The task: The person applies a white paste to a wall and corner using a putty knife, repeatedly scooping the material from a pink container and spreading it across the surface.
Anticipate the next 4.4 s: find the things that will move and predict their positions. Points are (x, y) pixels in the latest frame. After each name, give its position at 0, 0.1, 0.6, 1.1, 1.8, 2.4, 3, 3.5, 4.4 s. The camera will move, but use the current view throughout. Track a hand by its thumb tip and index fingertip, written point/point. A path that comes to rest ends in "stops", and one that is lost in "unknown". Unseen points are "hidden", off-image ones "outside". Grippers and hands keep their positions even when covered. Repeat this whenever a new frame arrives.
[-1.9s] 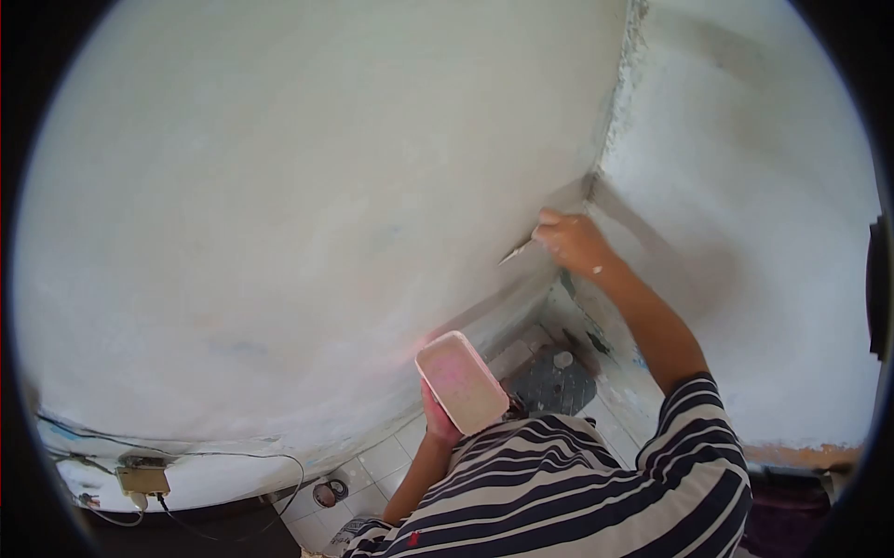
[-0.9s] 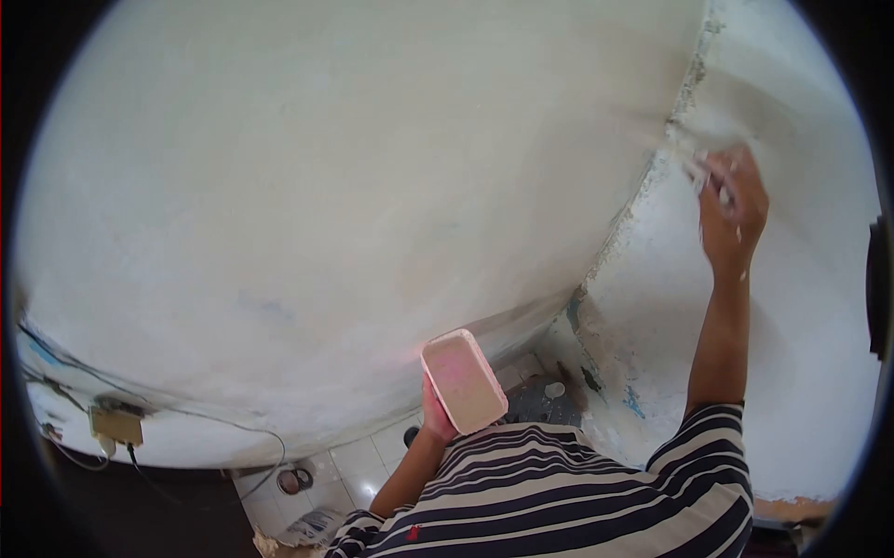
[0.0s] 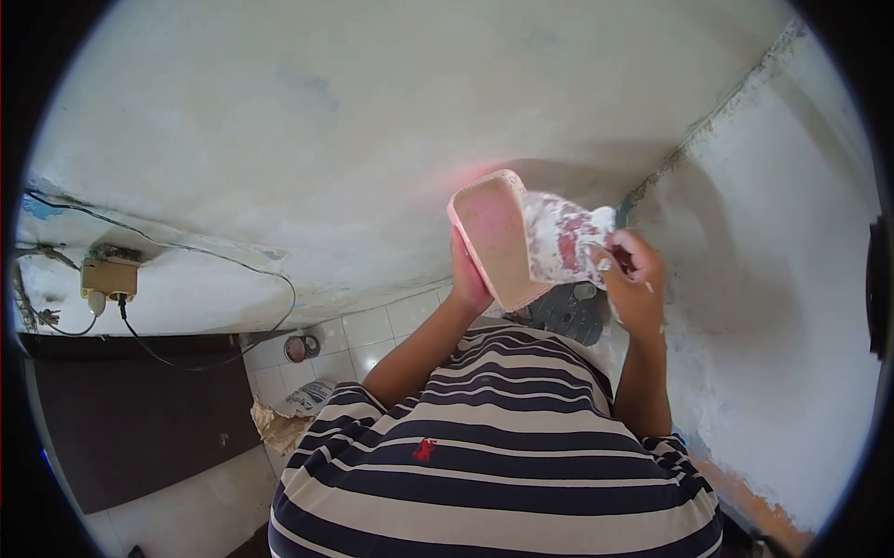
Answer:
pink plastic container: (500, 239) (500, 239) (428, 299) (408, 334) (385, 340) (419, 345) (477, 319) (561, 299) (598, 291)
red putty knife: (570, 241) (557, 252) (449, 331) (409, 363) (360, 379) (407, 358) (483, 350) (582, 323) (647, 302)
left hand: (451, 226)/(501, 210) (451, 230)/(498, 213) (383, 293)/(436, 274) (362, 326)/(411, 306) (340, 333)/(381, 310) (370, 325)/(421, 311) (422, 303)/(479, 287) (514, 284)/(563, 271) (561, 269)/(608, 258)
right hand: (595, 251)/(600, 250) (580, 263)/(586, 261) (487, 337)/(471, 327) (433, 387)/(422, 369) (380, 390)/(368, 365) (418, 372)/(422, 343) (501, 367)/(506, 337) (592, 338)/(593, 306) (656, 323)/(661, 295)

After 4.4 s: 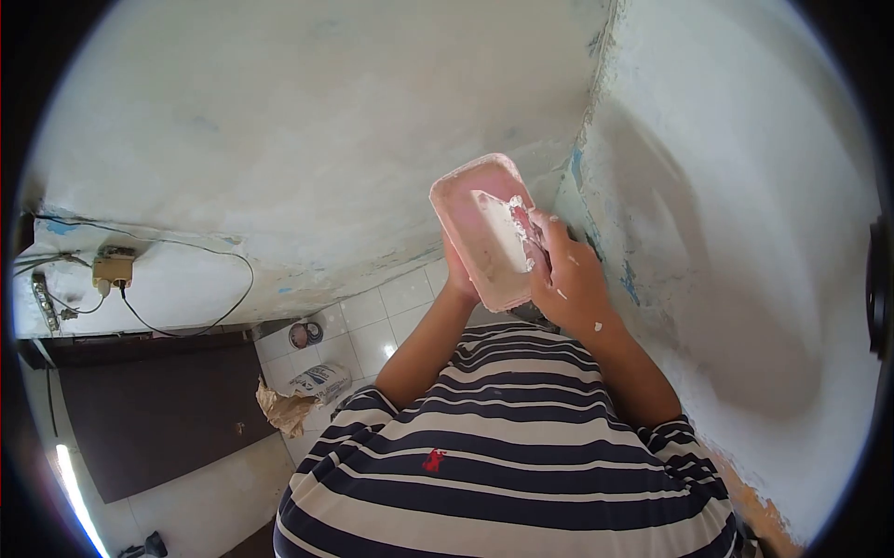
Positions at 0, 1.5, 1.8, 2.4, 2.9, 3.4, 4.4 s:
pink plastic container: (487, 232) (496, 240) (498, 229) (459, 223) (421, 241) (391, 290) (422, 288)
red putty knife: (511, 230) (540, 232) (537, 227) (485, 225) (565, 200) (562, 147) (566, 107)
left hand: (441, 214)/(494, 197) (441, 233)/(485, 206) (447, 222)/(488, 198) (415, 204)/(460, 195) (384, 228)/(420, 221) (364, 272)/(396, 269) (391, 272)/(426, 273)
right hand: (531, 254)/(529, 220) (556, 255)/(562, 234) (554, 248)/(566, 235) (488, 235)/(502, 222) (580, 207)/(579, 208) (569, 148)/(568, 151) (576, 100)/(573, 109)

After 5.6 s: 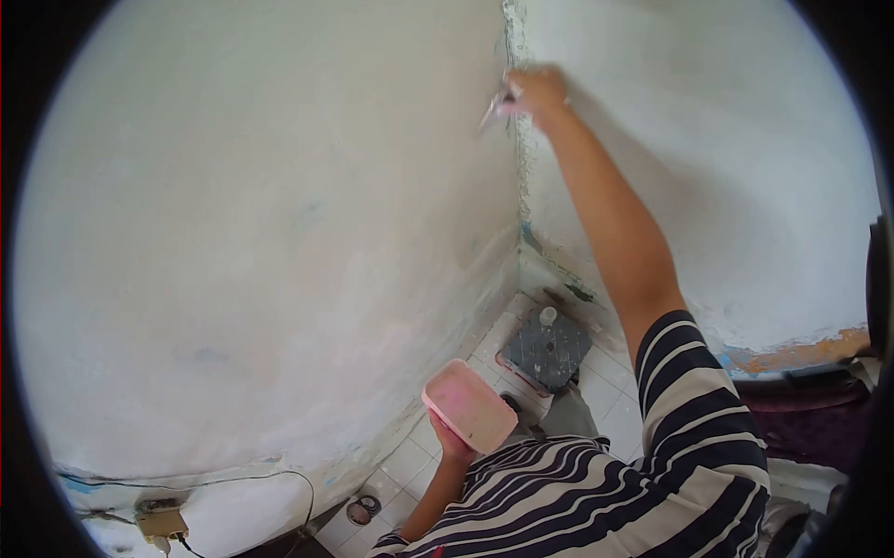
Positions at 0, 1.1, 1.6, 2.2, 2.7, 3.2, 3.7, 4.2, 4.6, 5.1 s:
pink plastic container: (469, 406) (465, 396) (464, 397) (463, 398) (459, 395) (462, 390) (466, 384) (460, 380) (464, 377) (469, 372)
red putty knife: (496, 109) (539, 97) (498, 39) (528, 152) (521, 118) (515, 66) (499, 94) (494, 108) (514, 145) (520, 15)
right hand: (499, 85)/(517, 82) (544, 85)/(552, 79) (517, 5)/(546, 3) (536, 131)/(537, 127) (528, 84)/(533, 84) (527, 35)/(533, 34) (516, 59)/(525, 55) (500, 76)/(514, 61) (524, 107)/(535, 101) outside

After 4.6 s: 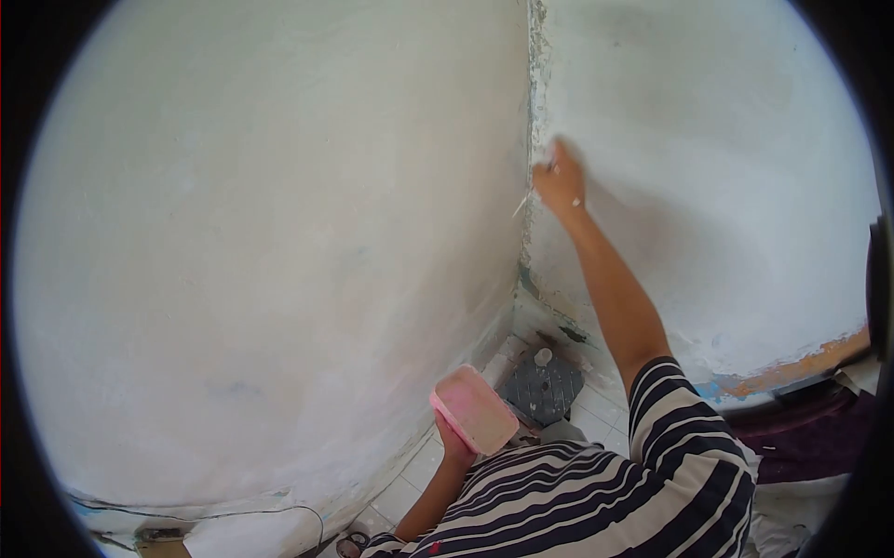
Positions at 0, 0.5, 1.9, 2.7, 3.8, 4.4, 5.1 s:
pink plastic container: (472, 413) (477, 408) (475, 380) (482, 322) (482, 355) (499, 360) (489, 382)
red putty knife: (528, 197) (549, 78) (559, 308) (500, 364) (520, 376) (534, 367) (561, 322)
right hand: (539, 162)/(549, 156) (566, 54)/(576, 52) (585, 309)/(576, 302) (519, 399)/(512, 378) (537, 369)/(528, 359) (543, 343)/(529, 341) (581, 315)/(570, 311)

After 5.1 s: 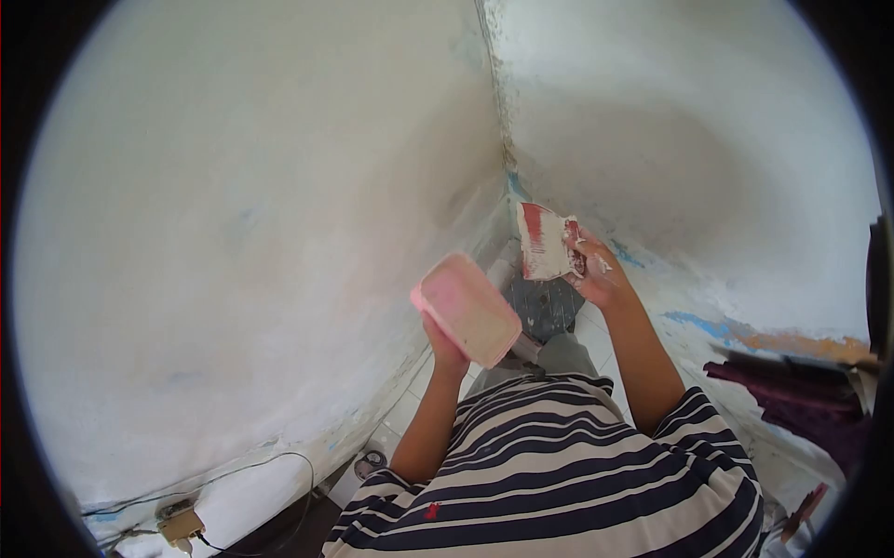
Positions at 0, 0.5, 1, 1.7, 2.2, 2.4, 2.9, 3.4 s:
pink plastic container: (467, 310) (472, 331) (439, 333) (446, 327) (443, 326) (444, 325) (440, 326) (453, 323)
red putty knife: (549, 243) (522, 200) (504, 181) (509, 185) (503, 175) (517, 183) (522, 177) (510, 151)
left hand: (420, 311)/(447, 287) (427, 341)/(445, 312) (394, 335)/(415, 315) (407, 315)/(433, 305) (405, 315)/(432, 307) (405, 312)/(431, 302) (401, 316)/(427, 308) (411, 314)/(438, 302)
right hand: (573, 236)/(560, 229) (526, 200)/(524, 195) (511, 175)/(512, 177) (515, 177)/(515, 173) (513, 170)/(508, 166) (522, 177)/(518, 172) (529, 172)/(526, 166) (523, 149)/(525, 139)

